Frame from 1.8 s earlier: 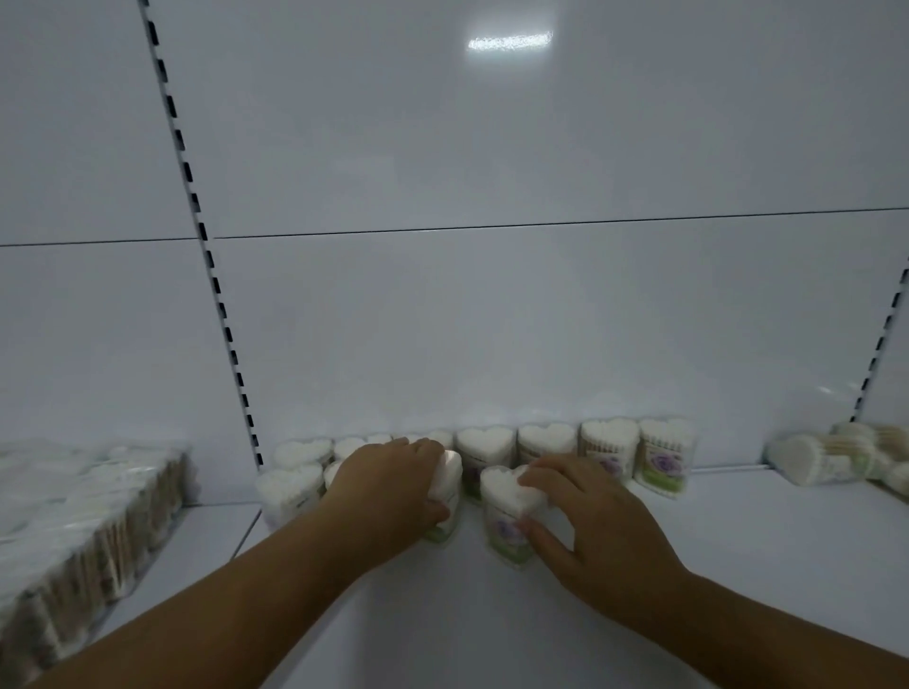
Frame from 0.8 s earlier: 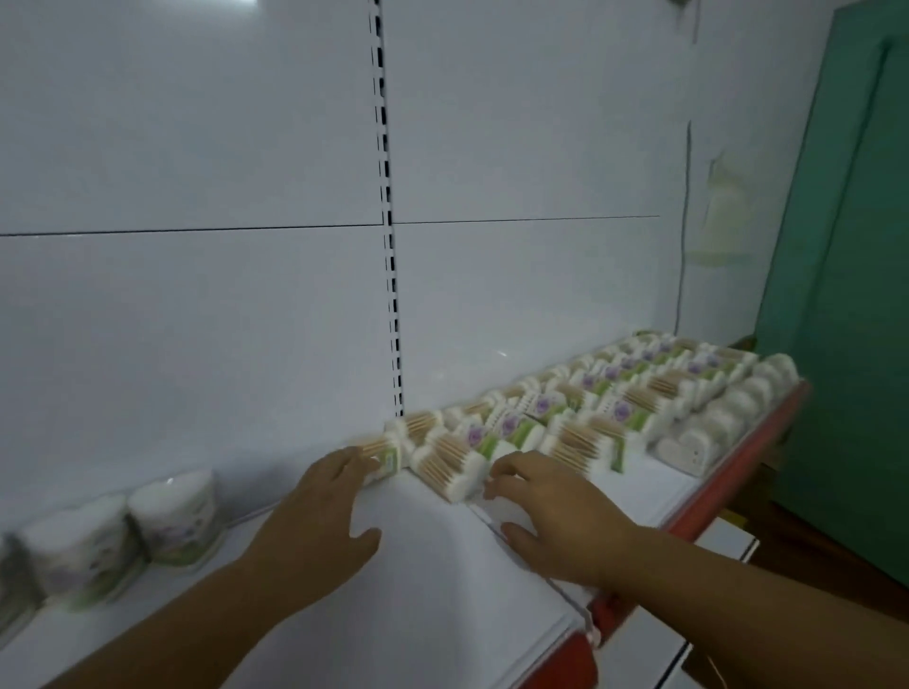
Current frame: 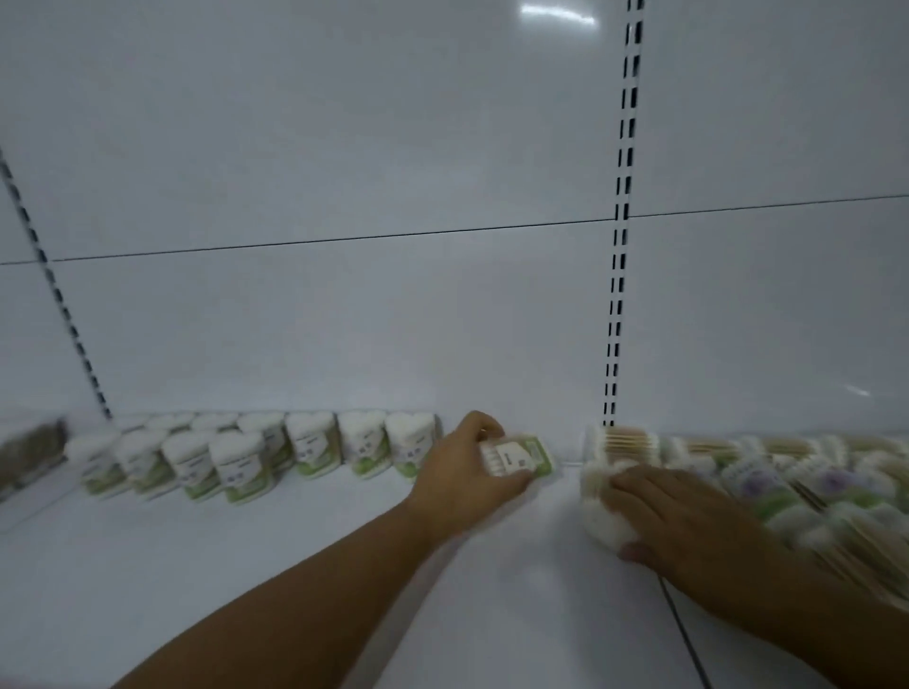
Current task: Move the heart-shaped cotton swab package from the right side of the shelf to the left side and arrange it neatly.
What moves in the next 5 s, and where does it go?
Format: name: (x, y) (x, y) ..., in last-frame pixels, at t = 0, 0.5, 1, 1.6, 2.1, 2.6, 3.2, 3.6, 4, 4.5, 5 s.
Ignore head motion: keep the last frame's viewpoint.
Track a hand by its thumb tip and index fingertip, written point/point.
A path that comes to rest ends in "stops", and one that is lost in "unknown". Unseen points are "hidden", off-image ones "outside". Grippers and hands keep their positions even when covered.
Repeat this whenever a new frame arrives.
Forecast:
heart-shaped cotton swab package: (516, 457) (307, 487) (297, 489) (304, 465) (295, 464) stops
heart-shaped cotton swab package: (608, 507) (457, 486) (395, 507) (369, 491) (353, 468) (350, 467) stops
heart-shaped cotton swab package: hidden hidden hidden hidden hidden (651, 491) (731, 523) (634, 520) (496, 497) (436, 479) (405, 463)
heart-shaped cotton swab package: hidden hidden hidden hidden hidden (786, 550) (875, 566) (784, 501) (627, 472) (548, 467) (535, 445)
left hand: (530, 473)/(505, 438) (316, 441)/(315, 442) (302, 490)/(313, 446) (300, 461)/(324, 420) (306, 453)/(323, 401) (584, 548)/(611, 480) (741, 564)/(737, 490) (646, 588)/(644, 471) (496, 543)/(505, 456) (433, 507)/(430, 468) (524, 451)/(535, 456)
right hand: (609, 551)/(607, 487) (457, 427)/(444, 467) (377, 504)/(410, 492) (335, 523)/(365, 478) (307, 515)/(374, 475) (620, 615)/(644, 595) (882, 609)/(815, 521) (796, 448)/(753, 494) (635, 444)/(608, 451) (558, 491)/(544, 460) (511, 481)/(541, 436)

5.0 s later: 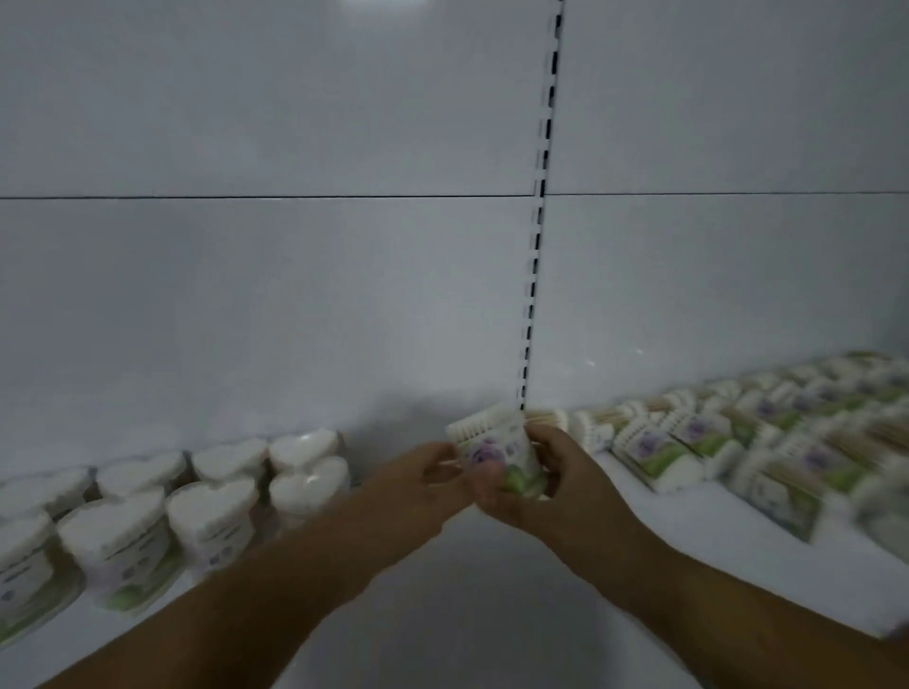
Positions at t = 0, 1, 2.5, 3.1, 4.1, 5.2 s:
heart-shaped cotton swab package: (498, 453) (470, 580) outside stops
heart-shaped cotton swab package: (656, 455) (590, 520) outside stops
heart-shaped cotton swab package: hidden hidden hidden (899, 574) (834, 512) (701, 685)
heart-shaped cotton swab package: hidden hidden hidden outside outside (837, 576)
left hand: (502, 466)/(486, 461) (498, 607)/(460, 524) outside (439, 609)/(430, 486) (788, 499)/(818, 454) (579, 592)/(637, 624)
right hand: (474, 499)/(494, 438) (580, 632)/(557, 435) outside (572, 672)/(555, 542) outside (773, 533)/(674, 511)

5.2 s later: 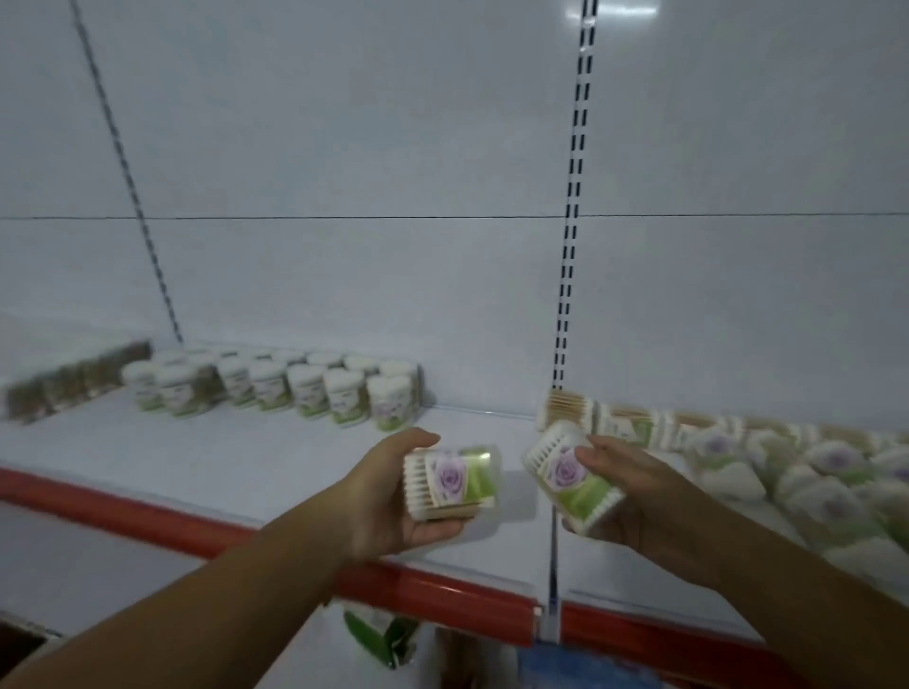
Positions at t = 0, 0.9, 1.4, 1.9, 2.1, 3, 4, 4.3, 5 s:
heart-shaped cotton swab package: (452, 482) (181, 389) (200, 387) hidden hidden hidden hidden hidden (209, 394)
heart-shaped cotton swab package: (574, 476) (234, 415) (237, 396) hidden hidden hidden hidden hidden (256, 393)
heart-shaped cotton swab package: hidden hidden hidden (802, 519) (802, 519) (854, 539) (859, 540) (685, 478) (288, 447)
heart-shaped cotton swab package: hidden hidden hidden outside outside outside outside outside (364, 449)
left hand: (444, 446)/(477, 482) (185, 395)/(203, 364) (206, 394)/(221, 371) (318, 359)/(335, 319) (473, 401)/(492, 349) (876, 561)/(840, 467) (883, 592)/(886, 484) (698, 552)/(697, 442) (309, 470)/(283, 414)
right hand: (577, 458)/(557, 448) (217, 418)/(241, 383) (222, 397)/(245, 356) (386, 437)/(403, 383) (533, 512)/(551, 437) outside outside outside (354, 441)/(363, 415)

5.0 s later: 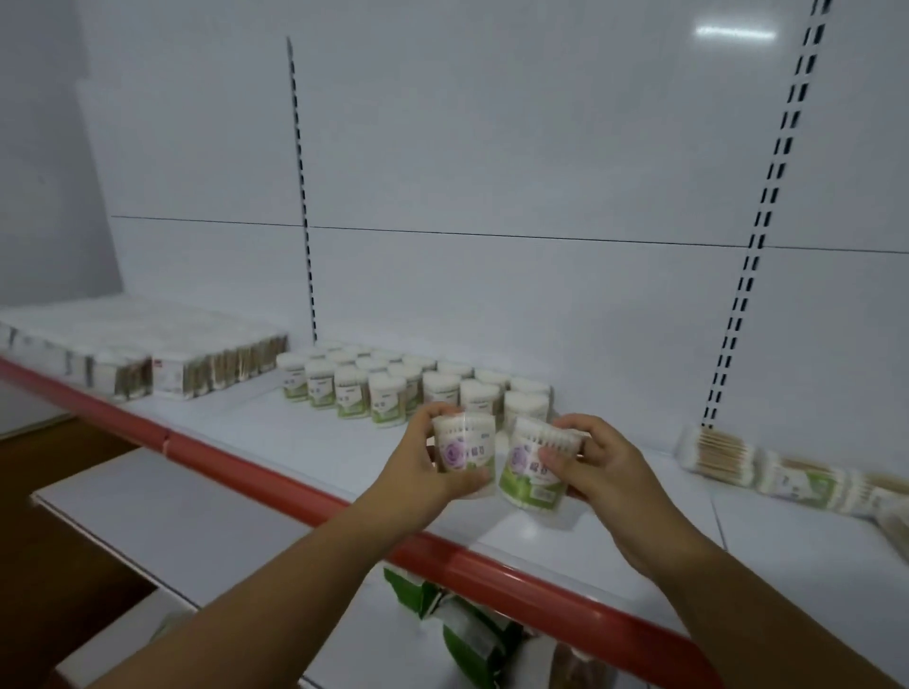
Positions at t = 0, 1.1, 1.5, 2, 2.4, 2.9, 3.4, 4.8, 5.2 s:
heart-shaped cotton swab package: (464, 450) (436, 408) (438, 411) hidden hidden hidden hidden (425, 408) (425, 408)
heart-shaped cotton swab package: (540, 463) (458, 429) (458, 418) hidden hidden hidden hidden (464, 418) (464, 418)
heart-shaped cotton swab package: hidden hidden hidden outside outside outside outside (630, 550) (480, 477)
heart-shaped cotton swab package: hidden hidden hidden hidden hidden hidden outside (800, 570) (579, 507)
left hand: (488, 476)/(464, 417) (442, 409)/(441, 376) (435, 428)/(450, 371) (592, 446)/(619, 378) outside outside outside (610, 492)/(653, 505) (495, 483)/(466, 440)
right hand: (540, 454)/(546, 429) (459, 434)/(469, 413) (462, 431)/(473, 402) (765, 512)/(780, 499) outside unknown

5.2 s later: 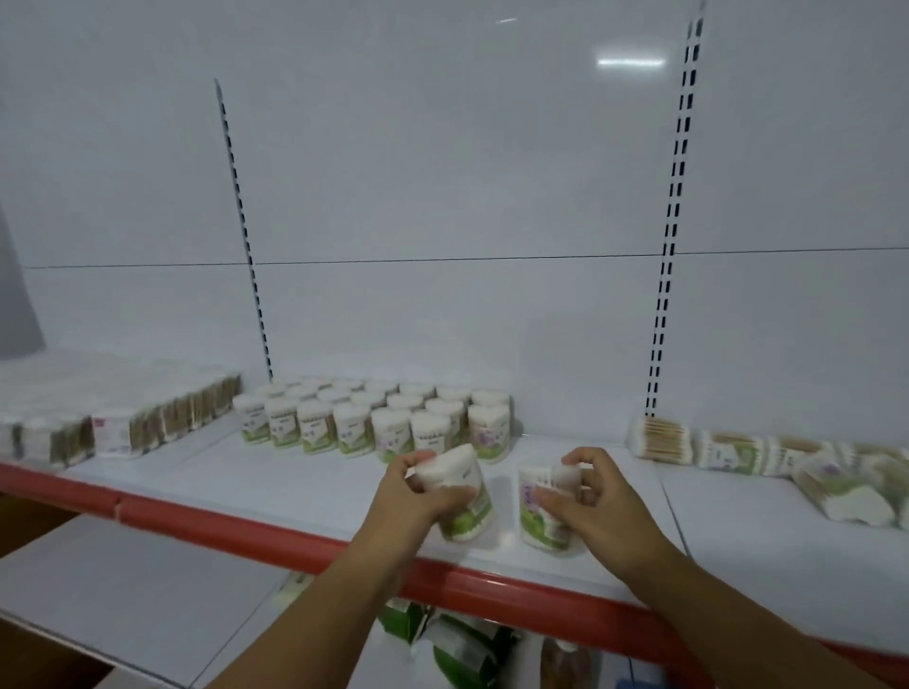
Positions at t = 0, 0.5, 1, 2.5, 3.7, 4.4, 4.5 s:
heart-shaped cotton swab package: (454, 492) (411, 463) (266, 422) hidden hidden (243, 428) (243, 428)
heart-shaped cotton swab package: (548, 506) (485, 447) stops
heart-shaped cotton swab package: (663, 440) (663, 440) (663, 440) (663, 440) (627, 424) (663, 450) (639, 446)
heart-shaped cotton swab package: (730, 453) (730, 453) (730, 453) (730, 453) (709, 429) (713, 453) (721, 442)
left hand: (470, 495)/(437, 459) (416, 467)/(393, 420) (267, 420)/(246, 394) (742, 558)/(740, 482) (611, 397)/(618, 414) (663, 409)/(645, 435) (637, 407)/(623, 429)
right hand: (533, 491)/(555, 468) (473, 445)/(489, 413) (340, 406)/(341, 385) outside (695, 428)/(708, 412) (717, 426)/(705, 419) (731, 410)/(715, 410)

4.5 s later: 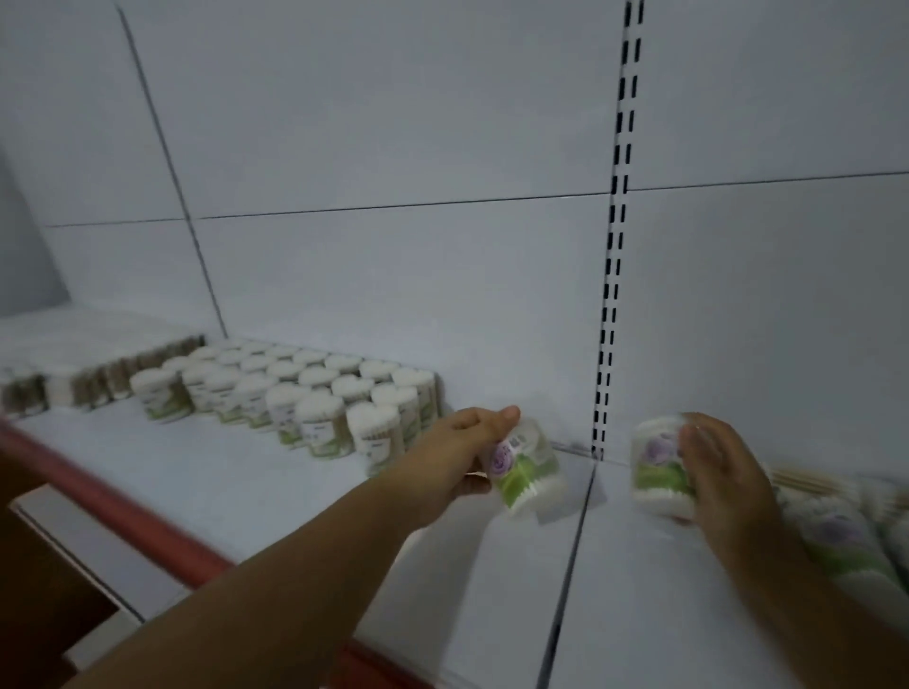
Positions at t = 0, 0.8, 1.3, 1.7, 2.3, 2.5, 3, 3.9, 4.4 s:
heart-shaped cotton swab package: (523, 466) (30, 490) (121, 397) (171, 398) stops
heart-shaped cotton swab package: (665, 466) (153, 446) (197, 415) (179, 407) (202, 409) stops
heart-shaped cotton swab package: hidden hidden hidden hidden hidden hidden (580, 563) (826, 551) (834, 551)
heart-shaped cotton swab package: hidden hidden hidden hidden hidden hidden (648, 617) outside outside
left hand: (520, 413)/(521, 437) (18, 465)/(66, 467) (130, 409)/(138, 372) (163, 426)/(180, 389) (118, 386)/(192, 345) (201, 365)/(251, 324) (463, 624)/(554, 514) (864, 555)/(845, 505) (855, 536)/(777, 499)
right hand: (686, 424)/(668, 420) (103, 429)/(147, 403) (166, 411)/(194, 384) (150, 412)/(174, 385) (146, 389)/(190, 376) (261, 403)/(309, 367) outside/(497, 583) outside outside

